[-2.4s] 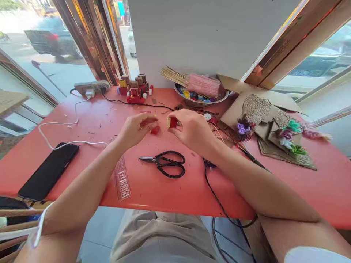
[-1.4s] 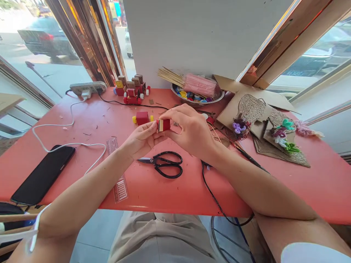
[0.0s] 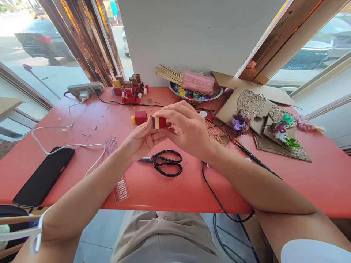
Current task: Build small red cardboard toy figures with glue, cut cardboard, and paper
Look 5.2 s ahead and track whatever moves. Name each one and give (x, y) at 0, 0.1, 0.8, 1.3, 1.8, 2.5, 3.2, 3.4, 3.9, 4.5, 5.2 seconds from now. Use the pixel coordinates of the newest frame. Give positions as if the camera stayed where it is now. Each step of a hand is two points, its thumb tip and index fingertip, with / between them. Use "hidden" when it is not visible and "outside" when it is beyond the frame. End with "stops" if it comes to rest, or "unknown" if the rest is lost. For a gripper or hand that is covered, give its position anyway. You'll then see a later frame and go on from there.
left hand: (155, 113)/(163, 119) (155, 112)/(163, 120) (160, 116)/(165, 124) (159, 114)/(165, 124) (156, 115)/(160, 123) (156, 114)/(161, 122) (156, 121)/(160, 124) (159, 126)/(161, 123) (161, 128)/(165, 122) (162, 130)/(164, 125) (159, 126)/(164, 128)
right hand: (156, 124)/(149, 119) (157, 125)/(149, 119) (155, 127)/(150, 124) (157, 127)/(151, 123) (160, 127)/(150, 122) (153, 131)/(147, 120) (156, 129)/(148, 122) (156, 127)/(148, 122) (156, 131)/(148, 124) (160, 134)/(149, 127) (159, 131)/(151, 122)

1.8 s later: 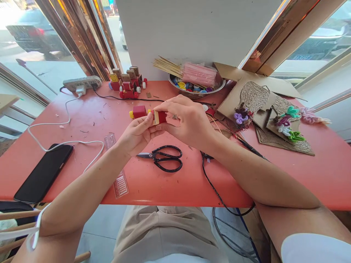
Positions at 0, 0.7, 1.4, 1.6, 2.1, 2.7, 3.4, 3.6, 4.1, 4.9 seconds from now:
red folded cardboard piece: (161, 117) (159, 119) (160, 118) (161, 119) (159, 121) (160, 122) (161, 119) (161, 120) (158, 116) (153, 111)
red folded cardboard piece: hidden (150, 118) (151, 119) (152, 119) (153, 120) (153, 121) (153, 118) (153, 120) (151, 116) (147, 111)
black hot glue gun: (208, 156) (208, 156) (208, 156) (208, 156) (208, 156) (208, 156) (208, 156) (208, 156) (208, 156) (221, 144)
left hand: (154, 109)/(159, 117) (154, 108)/(160, 116) (154, 115)/(159, 119) (157, 120)/(160, 118) (160, 122)/(164, 116) (160, 124)/(163, 119) (158, 120)/(163, 122) (157, 121)/(163, 123) (153, 118)/(158, 118) (153, 108)/(148, 114)
right hand: (159, 121)/(149, 117) (152, 126)/(145, 114) (155, 124)/(146, 117) (155, 122)/(147, 116) (155, 126)/(147, 119) (158, 129)/(147, 122) (158, 126)/(149, 117) (158, 126)/(149, 119) (158, 123)/(148, 97) (233, 150)/(220, 143)

